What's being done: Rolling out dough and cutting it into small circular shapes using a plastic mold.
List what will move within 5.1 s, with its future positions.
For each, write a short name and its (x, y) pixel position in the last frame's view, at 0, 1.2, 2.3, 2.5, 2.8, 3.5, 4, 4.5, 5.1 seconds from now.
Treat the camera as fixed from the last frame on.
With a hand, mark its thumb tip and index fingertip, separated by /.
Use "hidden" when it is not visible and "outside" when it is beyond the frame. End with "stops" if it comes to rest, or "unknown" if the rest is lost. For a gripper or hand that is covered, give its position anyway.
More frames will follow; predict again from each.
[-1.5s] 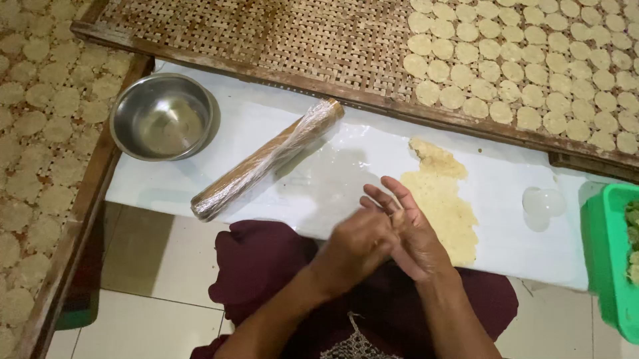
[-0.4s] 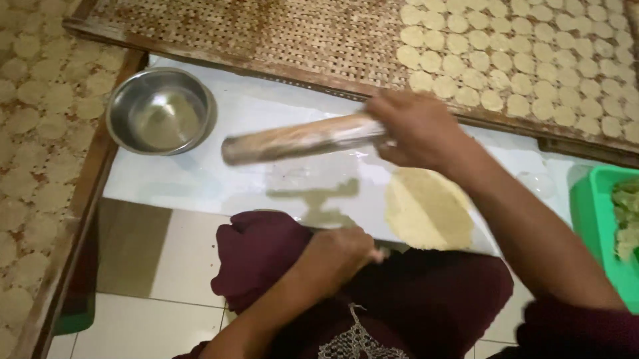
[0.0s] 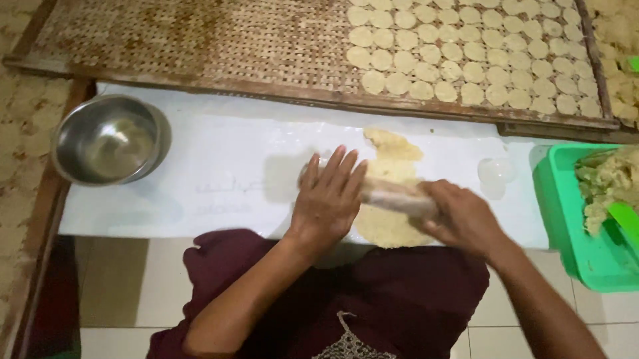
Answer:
plastic-wrapped wooden rolling pin: (377, 193) (391, 201) (392, 171) (388, 186) (390, 188) (384, 213) (390, 183) (395, 216) (397, 154)
left hand: (360, 196)/(361, 162) (350, 214)/(362, 181) (361, 169)/(350, 140) (362, 195)/(350, 159) (374, 154)/(363, 117) (368, 212)/(358, 178) (363, 139)/(361, 111) (350, 229)/(351, 204) (384, 147)/(381, 108)
right hand: (415, 226)/(420, 196) (415, 230)/(416, 191) (422, 160)/(417, 138) (422, 189)/(427, 159) (424, 154)/(419, 134) (416, 213)/(426, 181) (417, 151)/(416, 129) (424, 240)/(419, 202) (421, 150)/(421, 123)

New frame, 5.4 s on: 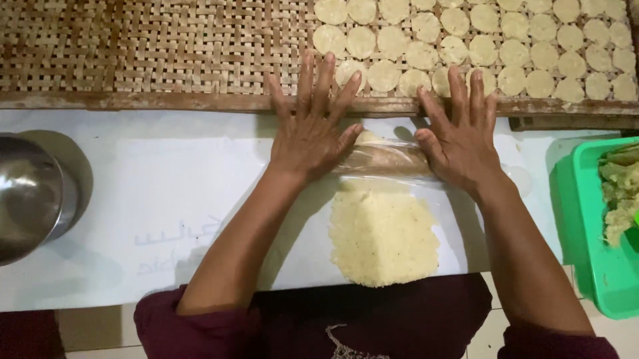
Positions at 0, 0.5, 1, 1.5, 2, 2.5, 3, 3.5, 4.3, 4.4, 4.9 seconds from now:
plastic-wrapped wooden rolling pin: (384, 160) (377, 191) (379, 208) (371, 224) (371, 224) (372, 201) (373, 251) (376, 258) (119, 231) (126, 221) (122, 226)
small translucent round plastic mold: (517, 182) (517, 182) (517, 182) (517, 182) (517, 182) (517, 182) (517, 182) (517, 182) (489, 199) (481, 203) (375, 199)
left hand: (363, 128)/(356, 76) (356, 181)/(341, 135) (374, 176)/(356, 117) (361, 208)/(341, 167) (356, 201)/(339, 159) (359, 172)/(338, 123) (353, 258)/(343, 235) (341, 259)/(360, 227) (138, 257)/(97, 220) (140, 247)/(100, 210) (234, 176)/(217, 176)
right hand: (417, 132)/(420, 93) (418, 188)/(426, 145) (429, 180)/(425, 135) (409, 204)/(414, 169) (411, 207)/(418, 165) (399, 179)/(402, 141) (417, 263)/(414, 228) (503, 203)/(516, 169) (488, 211)/(488, 178) (481, 216)/(479, 182) (385, 215)/(368, 180)

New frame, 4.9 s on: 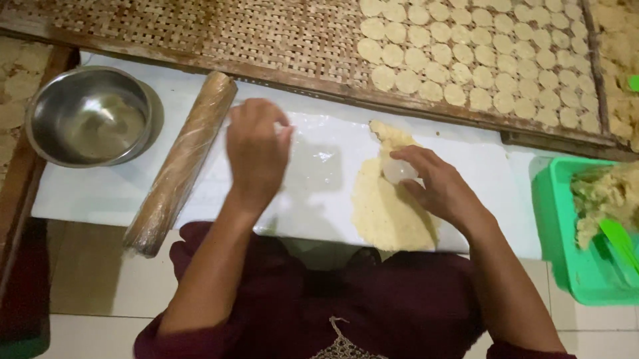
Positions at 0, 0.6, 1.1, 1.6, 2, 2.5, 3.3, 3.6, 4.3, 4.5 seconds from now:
small translucent round plastic mold: (398, 170) (386, 165) (385, 165) (386, 165) (384, 165) (385, 160) (392, 159) (385, 160) stops
left hand: (293, 129)/(283, 123) (308, 122)/(312, 121) (317, 133)/(318, 132) (314, 129)/(316, 135) (320, 137)/(321, 146) (327, 145)/(323, 146) (312, 141)/(323, 139) (313, 141)/(323, 138) (325, 149)/(322, 151) (324, 150)/(322, 152)
right hand: (403, 185)/(393, 155) (393, 183)/(378, 151) (390, 180)/(379, 148) (390, 183)/(377, 150) (386, 181)/(377, 148) (387, 177)/(377, 143) (396, 176)/(386, 144) (390, 178)/(379, 146) (388, 178)/(376, 143) (389, 175)/(379, 139)

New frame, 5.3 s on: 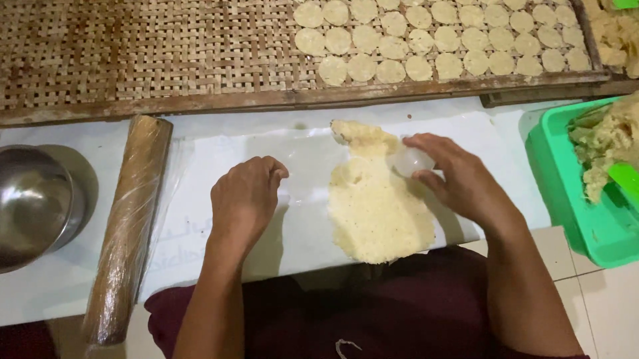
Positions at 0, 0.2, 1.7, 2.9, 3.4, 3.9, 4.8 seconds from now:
small translucent round plastic mold: (411, 162) (396, 167) (389, 169) (346, 196) (342, 195) (346, 200) (348, 198)
left hand: (282, 172)/(281, 176) (280, 172)/(280, 177) (277, 176)/(278, 182) (279, 164)/(266, 173) (279, 171)/(269, 174) (279, 173)/(270, 177) (269, 168)/(262, 173)
right hand: (413, 178)/(406, 140) (401, 186)/(388, 149) (400, 188)/(380, 154) (358, 215)/(338, 183) (352, 213)/(331, 181) (353, 216)/(335, 183) (358, 214)/(336, 185)

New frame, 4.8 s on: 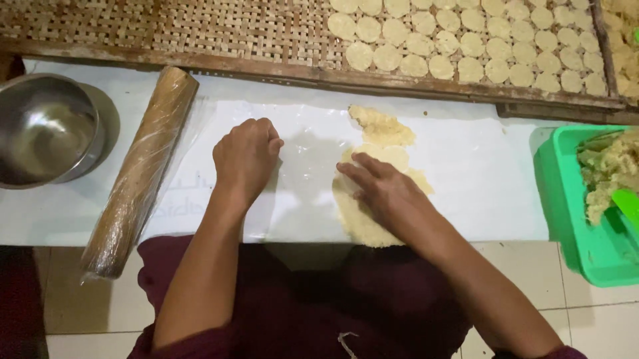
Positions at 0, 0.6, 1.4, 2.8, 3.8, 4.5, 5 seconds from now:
small translucent round plastic mold: (350, 182) (424, 160) (353, 177) (351, 177) (367, 177) (350, 176) (352, 174)
left hand: (278, 142)/(271, 146) (297, 148)/(291, 151) (287, 145)/(288, 153) (292, 149)/(289, 154) (294, 153)/(288, 157) stops
right hand: (357, 199)/(340, 166) (422, 178)/(424, 137) (360, 192)/(347, 159) (358, 194)/(343, 162) (373, 194)/(361, 160) (358, 190)/(343, 158) (358, 192)/(344, 159)

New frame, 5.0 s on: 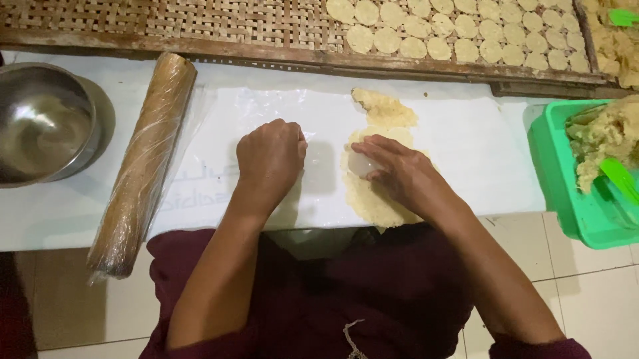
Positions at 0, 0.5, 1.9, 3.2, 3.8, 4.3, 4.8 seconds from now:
small translucent round plastic mold: (362, 162) (364, 161) (397, 164) (399, 168) (434, 163) (396, 168) (394, 166)
left hand: (298, 141)/(295, 150) (300, 143)/(294, 149) (291, 144)/(297, 151) (303, 153)/(298, 155) (301, 140)/(288, 147) (302, 136)/(289, 151) (301, 139)/(287, 160)
right hand: (369, 179)/(354, 147) (368, 179)/(356, 146) (402, 182)/(394, 148) (404, 180)/(393, 146) (436, 176)/(437, 141) (400, 184)/(387, 152) (397, 182)/(385, 152)

